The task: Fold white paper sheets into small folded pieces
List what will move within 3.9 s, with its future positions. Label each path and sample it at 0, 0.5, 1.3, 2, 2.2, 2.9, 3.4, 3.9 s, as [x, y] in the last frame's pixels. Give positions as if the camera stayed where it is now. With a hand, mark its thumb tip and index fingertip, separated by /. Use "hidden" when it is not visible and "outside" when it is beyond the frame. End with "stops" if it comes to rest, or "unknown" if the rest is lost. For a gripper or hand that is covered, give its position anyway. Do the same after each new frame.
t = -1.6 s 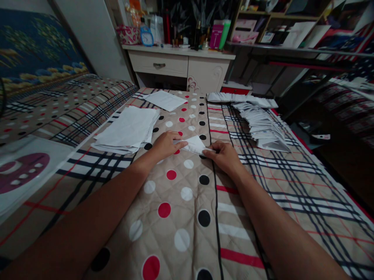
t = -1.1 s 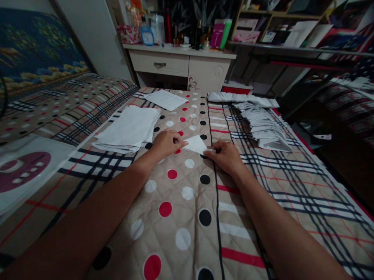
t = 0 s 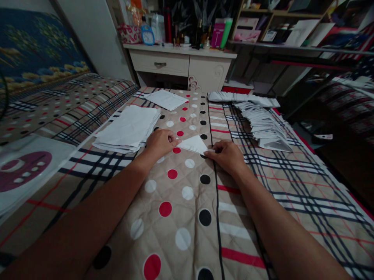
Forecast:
small folded white paper: [195, 145] [194, 145] [199, 138] [198, 138] [200, 139] stops
left hand: [179, 141]/[174, 143] [186, 145]/[177, 139] [197, 143]/[188, 142] [205, 148]/[198, 147] [207, 150]/[198, 148] [204, 149]/[198, 148] [194, 140]/[193, 145] [182, 137]/[190, 142]
right hand: [206, 153]/[212, 153] [206, 153]/[209, 150] [217, 144]/[220, 144] [209, 148]/[212, 146] [200, 151]/[202, 146] [202, 149]/[206, 148] [202, 150]/[206, 149] [207, 147]/[208, 153]

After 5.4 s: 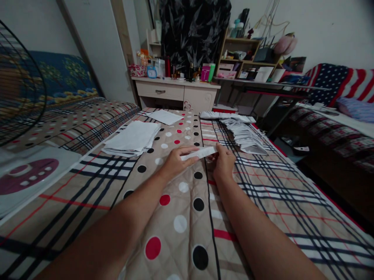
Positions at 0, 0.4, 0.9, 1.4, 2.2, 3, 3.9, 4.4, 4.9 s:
small folded white paper: [199, 153] [197, 148] [196, 146] [197, 146] [199, 149] [195, 155] [203, 154] [196, 149] [193, 150]
left hand: [199, 159]/[200, 150] [198, 155]/[195, 147] [197, 152]/[193, 145] [198, 153]/[193, 145] [189, 156]/[198, 140] [183, 150]/[191, 136] [185, 158]/[203, 148] [195, 161]/[192, 160] unknown
right hand: [217, 142]/[217, 152] [205, 143]/[204, 149] [199, 147]/[200, 149] [201, 149]/[200, 150] [197, 152]/[198, 156] [200, 151]/[199, 151] [203, 155]/[200, 153] [199, 151]/[198, 156] [196, 151]/[196, 141]

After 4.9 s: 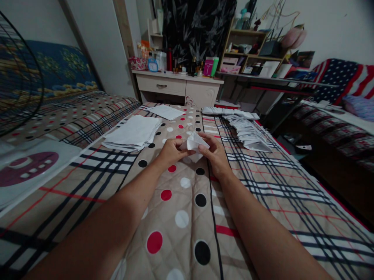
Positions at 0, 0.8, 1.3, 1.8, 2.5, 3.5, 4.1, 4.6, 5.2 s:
small folded white paper: [195, 145] [195, 153] [197, 154] [196, 155] [193, 155] [194, 153] [184, 145] [189, 151] [190, 154]
right hand: [199, 146]/[199, 136] [199, 145]/[199, 151] [198, 144]/[203, 154] [197, 148]/[204, 155] [197, 146]/[197, 152] [200, 143]/[204, 149] [199, 143]/[198, 139] [196, 147]/[200, 152] [197, 148]/[196, 151]

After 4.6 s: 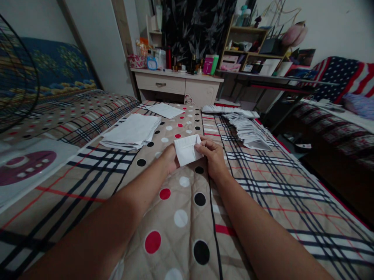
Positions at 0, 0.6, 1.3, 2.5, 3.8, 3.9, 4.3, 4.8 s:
small folded white paper: [188, 149] [189, 153] [194, 153] [194, 153] [193, 150] [193, 152] [193, 155] [192, 155]
right hand: [195, 146]/[199, 151] [196, 146]/[195, 149] [198, 143]/[199, 148] [197, 143]/[197, 149] [196, 146]/[198, 139] [199, 144]/[200, 140] [198, 143]/[197, 144] [197, 143]/[196, 146]

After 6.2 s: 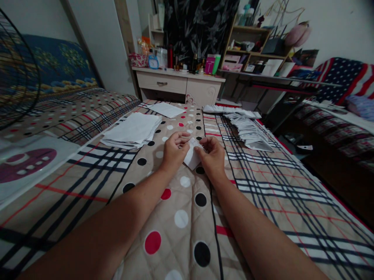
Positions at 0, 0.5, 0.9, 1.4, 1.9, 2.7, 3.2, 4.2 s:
left hand: [190, 144]/[189, 135] [197, 145]/[195, 134] [199, 142]/[195, 134] [199, 142]/[196, 133] [197, 143]/[194, 149] [191, 150]/[191, 142] [191, 157]/[191, 152] [184, 160]/[191, 164]
right hand: [197, 148]/[201, 143] [198, 147]/[201, 144] [197, 145]/[201, 144] [200, 141]/[203, 144] [199, 142]/[200, 145] [195, 154]/[196, 149] [196, 160]/[196, 155] [203, 163]/[199, 164]

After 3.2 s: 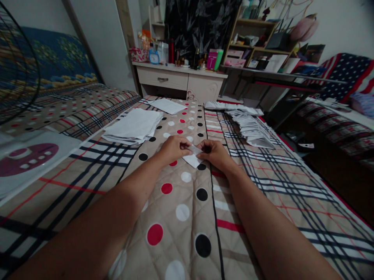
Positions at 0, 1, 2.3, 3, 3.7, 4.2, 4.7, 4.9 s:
left hand: [192, 153]/[192, 148] [185, 156]/[192, 160] [191, 164]/[194, 162] [191, 165]/[194, 167] [191, 166]/[195, 168] [195, 164]/[193, 160] [194, 164]/[186, 159] [195, 162]/[189, 158]
right hand: [197, 156]/[198, 151] [204, 159]/[200, 160] [204, 160]/[198, 160] [204, 162]/[202, 165] [202, 164]/[201, 162] [202, 164]/[202, 163] [202, 164]/[196, 143] [200, 163]/[198, 156]

